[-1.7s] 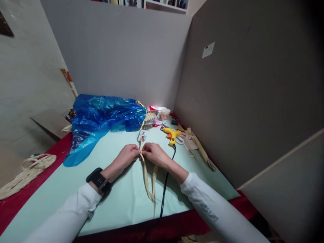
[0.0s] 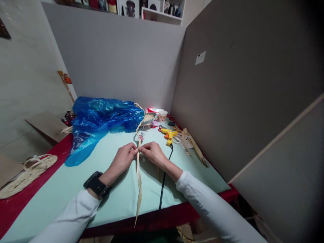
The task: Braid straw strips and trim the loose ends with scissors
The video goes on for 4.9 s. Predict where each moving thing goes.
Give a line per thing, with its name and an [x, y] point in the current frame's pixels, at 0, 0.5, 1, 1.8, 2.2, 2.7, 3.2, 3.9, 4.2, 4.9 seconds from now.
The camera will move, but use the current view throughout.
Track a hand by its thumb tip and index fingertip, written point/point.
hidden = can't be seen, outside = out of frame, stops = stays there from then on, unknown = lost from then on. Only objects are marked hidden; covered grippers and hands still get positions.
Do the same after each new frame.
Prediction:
left hand: [141, 149]/[140, 146] [145, 156]/[143, 154] [147, 159]/[146, 156] [143, 152]/[142, 150] [142, 152]/[141, 149] [141, 152]/[141, 150] [142, 151]/[143, 151] [142, 152]/[142, 152] [141, 154]/[141, 152] [145, 160]/[143, 156]
right hand: [137, 150]/[138, 148] [136, 152]/[138, 151] [136, 152]/[136, 149] [137, 155]/[140, 154] [139, 157]/[143, 157] [132, 164]/[135, 162] [134, 154]/[136, 156] [134, 153]/[134, 151] [136, 153]/[136, 152] [137, 149]/[137, 147]

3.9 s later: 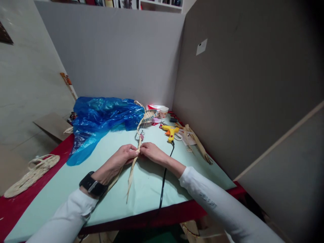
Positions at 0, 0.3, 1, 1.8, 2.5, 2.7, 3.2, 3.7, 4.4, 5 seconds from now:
left hand: [142, 150]/[143, 150] [142, 152]/[142, 150] [146, 158]/[144, 154] [146, 149]/[147, 148] [142, 149]/[143, 148] [140, 148]/[142, 147] [140, 149]/[142, 147] [142, 152]/[142, 149] [149, 163]/[148, 159] [147, 151]/[147, 150]
right hand: [135, 152]/[135, 149] [137, 152]/[137, 150] [137, 147]/[138, 145] [137, 150]/[137, 148] [140, 157]/[138, 158] [135, 161]/[134, 165] [135, 152]/[136, 149] [136, 151]/[138, 149] [137, 151]/[137, 152] [138, 153]/[139, 154]

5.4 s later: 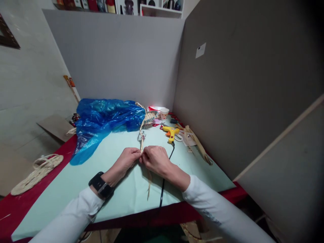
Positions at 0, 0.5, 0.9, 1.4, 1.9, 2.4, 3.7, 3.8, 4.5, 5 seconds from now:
left hand: [145, 152]/[146, 151] [143, 152]/[145, 151] [143, 151]/[145, 150] [144, 152]/[144, 151] [144, 154]/[142, 152] [155, 169]/[153, 164] [146, 151]/[146, 151] [146, 151]/[146, 151] [142, 152]/[144, 153] [136, 154]/[136, 158]
right hand: [144, 156]/[145, 158] [136, 162]/[136, 164] [137, 156]/[139, 157] [138, 152]/[142, 155] [139, 151]/[142, 155] [141, 151]/[139, 155] [147, 153]/[145, 157] [147, 153]/[146, 156] [141, 156]/[143, 159] [140, 136]/[139, 134]

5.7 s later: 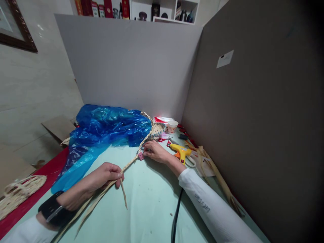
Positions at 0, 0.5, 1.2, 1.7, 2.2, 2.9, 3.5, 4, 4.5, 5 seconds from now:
braided straw cord: [135, 159] [134, 156] [134, 155] [134, 146] [141, 146] [145, 142] [145, 143] [148, 131] [145, 147] [144, 146]
pink binder clip: [141, 156] [141, 155] [141, 154] [140, 153] [139, 153] [140, 152] [148, 157] stops
left hand: [126, 173]/[122, 180] [122, 169]/[120, 173] [125, 161]/[123, 160] [119, 155]/[117, 150] [133, 158]/[132, 153] [140, 158]/[139, 153] [150, 167]/[149, 165] [151, 165]/[150, 165] [148, 163]/[144, 170] [148, 164]/[145, 169]
right hand: [140, 154]/[140, 149] [141, 157]/[140, 152] [141, 156]/[140, 152] [140, 154]/[140, 151] [139, 153]/[139, 150] [139, 153]/[139, 150] [146, 137]/[148, 135] [139, 140]/[142, 136] [175, 135]/[177, 130] unknown

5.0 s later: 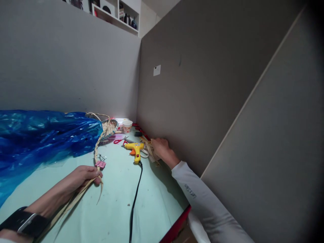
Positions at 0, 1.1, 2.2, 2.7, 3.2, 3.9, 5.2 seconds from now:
braided straw cord: [96, 153] [96, 154] [94, 157] [94, 157] stops
single straw strip: hidden [143, 133] [105, 172] [106, 170] [104, 199] [118, 198] [102, 176]
left hand: [103, 170]/[99, 178] [105, 169]/[106, 172] [104, 170]/[107, 170] [104, 171]/[107, 171] [103, 170]/[106, 169] [101, 169]/[105, 170] [102, 172]/[101, 174]

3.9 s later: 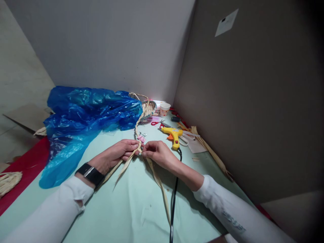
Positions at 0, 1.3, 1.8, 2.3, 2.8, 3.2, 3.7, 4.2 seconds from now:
single straw strip: [156, 177] [142, 152] [141, 150] [160, 181] [153, 185] [157, 183] [155, 185] [153, 186]
left hand: [142, 146]/[145, 147] [143, 149]/[142, 151] [141, 150]/[137, 155] [143, 153]/[137, 156] [141, 150]/[139, 154] [142, 151]/[140, 153] [137, 154]/[137, 157] [137, 155]/[141, 158]

